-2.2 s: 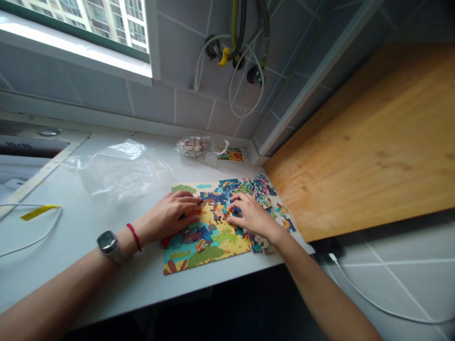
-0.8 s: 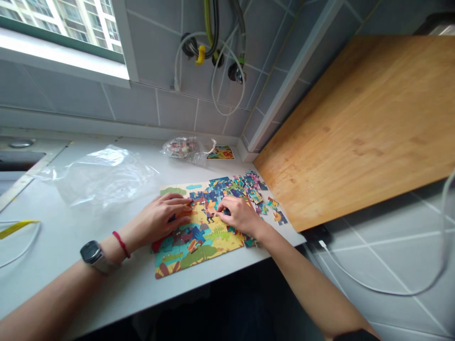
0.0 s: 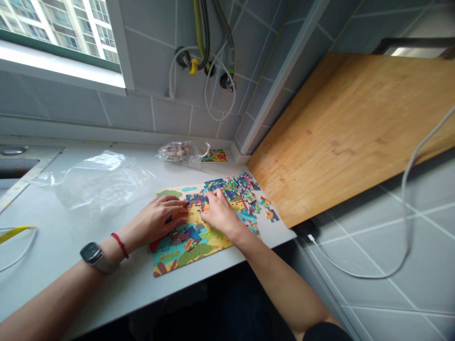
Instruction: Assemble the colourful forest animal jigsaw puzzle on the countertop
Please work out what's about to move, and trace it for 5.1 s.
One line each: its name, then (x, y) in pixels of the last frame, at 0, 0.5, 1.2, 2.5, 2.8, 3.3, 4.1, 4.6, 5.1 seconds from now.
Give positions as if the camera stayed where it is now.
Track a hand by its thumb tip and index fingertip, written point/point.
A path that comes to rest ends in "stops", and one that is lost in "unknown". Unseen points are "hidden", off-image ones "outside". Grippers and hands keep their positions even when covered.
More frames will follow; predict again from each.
orange squirrel puzzle section: (203, 208) (205, 214) (208, 221) stops
green and orange puzzle piece: (264, 203) (264, 203) (264, 203) (257, 198) (268, 210) (270, 230) hidden hidden (269, 227)
white rabbit puzzle section: (247, 223) (247, 223) (247, 223) (247, 223) (247, 223) (247, 223) (251, 228) (243, 222) (241, 215)
left hand: (187, 220)/(189, 214) (187, 221)/(189, 216) (187, 220)/(190, 214) (170, 197)/(180, 199) (171, 196)/(179, 200) (191, 205)/(191, 205) (243, 242)/(244, 228) (236, 237)/(237, 224) (231, 229)/(238, 221)
right hand: (205, 211)/(203, 200) (204, 211)/(198, 201) (222, 236)/(220, 236) (252, 201)/(252, 191) (266, 213)/(263, 205) (269, 233)/(266, 221) (258, 239)/(251, 232) (253, 232)/(241, 227) (272, 226)/(265, 215)

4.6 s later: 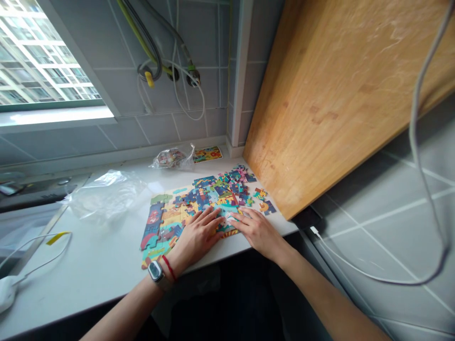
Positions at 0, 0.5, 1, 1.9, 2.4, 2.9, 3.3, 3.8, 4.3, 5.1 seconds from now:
green and orange puzzle piece: hidden (257, 221) (257, 222) (234, 224) (231, 224) (232, 225) (238, 225) stops
white rabbit puzzle section: (227, 217) (225, 211) (222, 215) (217, 223) (217, 223) (218, 224) (221, 223) (218, 225) stops
left hand: (222, 232)/(225, 219) (216, 225)/(225, 216) (210, 229)/(221, 219) (211, 241)/(219, 226) (214, 239)/(222, 226) (218, 246)/(224, 229) (214, 239)/(222, 227) (212, 244)/(219, 234) (189, 263)/(197, 258) (177, 240)/(170, 225)
right hand: (241, 227)/(226, 223) (261, 219)/(253, 208) (259, 228)/(252, 216) (239, 230)/(233, 228) (242, 231)/(233, 229) (241, 234)/(232, 229) (247, 228)/(240, 224) (247, 232)/(244, 226) (247, 228)/(244, 226) (247, 227)/(244, 225)

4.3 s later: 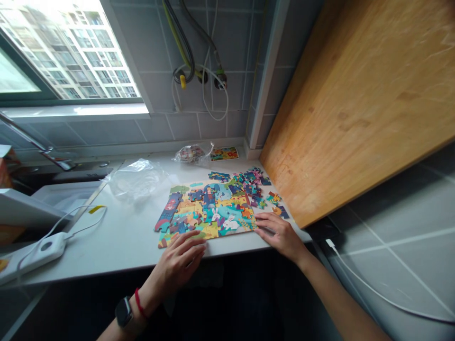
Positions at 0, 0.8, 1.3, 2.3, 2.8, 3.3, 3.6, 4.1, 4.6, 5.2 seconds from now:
left hand: (199, 251)/(207, 248) (190, 228)/(185, 213) (189, 226)/(187, 216) (190, 222)/(197, 221) (190, 221)/(203, 220) (236, 202)/(244, 196) (250, 194)/(260, 192) (247, 185)/(256, 178) (250, 183)/(254, 174) (250, 187)/(256, 188)

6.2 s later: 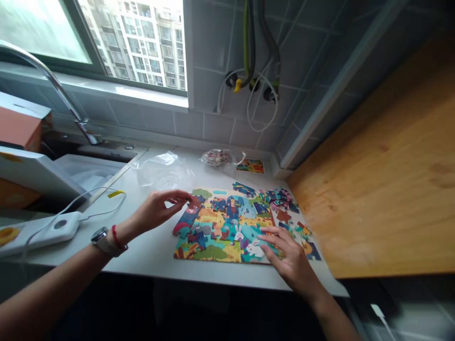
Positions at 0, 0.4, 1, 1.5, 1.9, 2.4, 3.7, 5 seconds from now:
brown puzzle piece: (193, 201) (201, 201) (199, 201) (200, 201) (201, 199) (200, 205) (206, 209) (210, 211)
dark blue forest puzzle section: (232, 207) (222, 203) (222, 204) (222, 205) (223, 203) (235, 208) hidden hidden
left hand: (187, 202)/(193, 200) (197, 199)/(202, 199) (196, 200)/(202, 199) (196, 198)/(201, 198) (195, 195)/(199, 196) (198, 200)/(199, 202) (202, 200)/(205, 203) (205, 216)/(210, 206)
right hand: (264, 246)/(259, 240) (215, 207)/(212, 194) (219, 205)/(215, 196) (219, 206)/(215, 198) (217, 206)/(213, 196) (229, 206)/(228, 192) (212, 215)/(208, 205) (213, 218)/(211, 205)

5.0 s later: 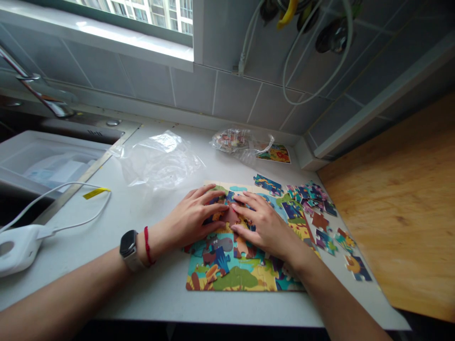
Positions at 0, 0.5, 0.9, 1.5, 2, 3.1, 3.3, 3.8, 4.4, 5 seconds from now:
dark blue forest puzzle section: hidden hidden (261, 212) (255, 211) (252, 211) (252, 211) (253, 211) (251, 210) (257, 212) (258, 213)
left hand: (224, 223)/(228, 210) (218, 220)/(226, 206) (219, 236)/(232, 229) (221, 233)/(234, 222) (219, 229)/(233, 223) (219, 228)/(233, 223) (219, 227)/(233, 223) (219, 226)/(228, 222) (213, 208)/(219, 206) (214, 231)/(228, 217)
right hand: (234, 226)/(229, 208) (236, 226)/(227, 199) (261, 212)/(260, 197) (251, 213)/(243, 198) (246, 210)/(235, 200) (246, 209)/(236, 202) (245, 208)/(236, 201) (245, 207)/(236, 196) (257, 201)/(250, 199) (261, 202)/(252, 194)

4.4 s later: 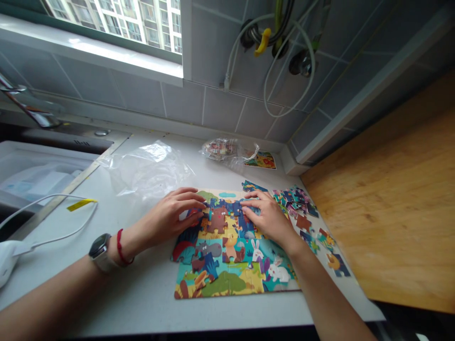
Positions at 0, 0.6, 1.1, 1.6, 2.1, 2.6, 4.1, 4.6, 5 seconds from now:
left hand: (202, 215)/(207, 212) (203, 237)/(217, 223) (203, 239)/(219, 223) (204, 237)/(218, 223) (203, 236)/(218, 223) (204, 237)/(219, 223) (197, 209)/(202, 204) (194, 208)/(199, 204) (185, 245)/(203, 205)
right hand: (245, 206)/(239, 205) (248, 206)/(240, 199) (245, 210)/(240, 201) (239, 208)/(239, 204) (248, 198)/(242, 197) (238, 215)/(224, 216) (248, 211)/(239, 209) (248, 205)/(240, 203) (245, 208)/(239, 204)

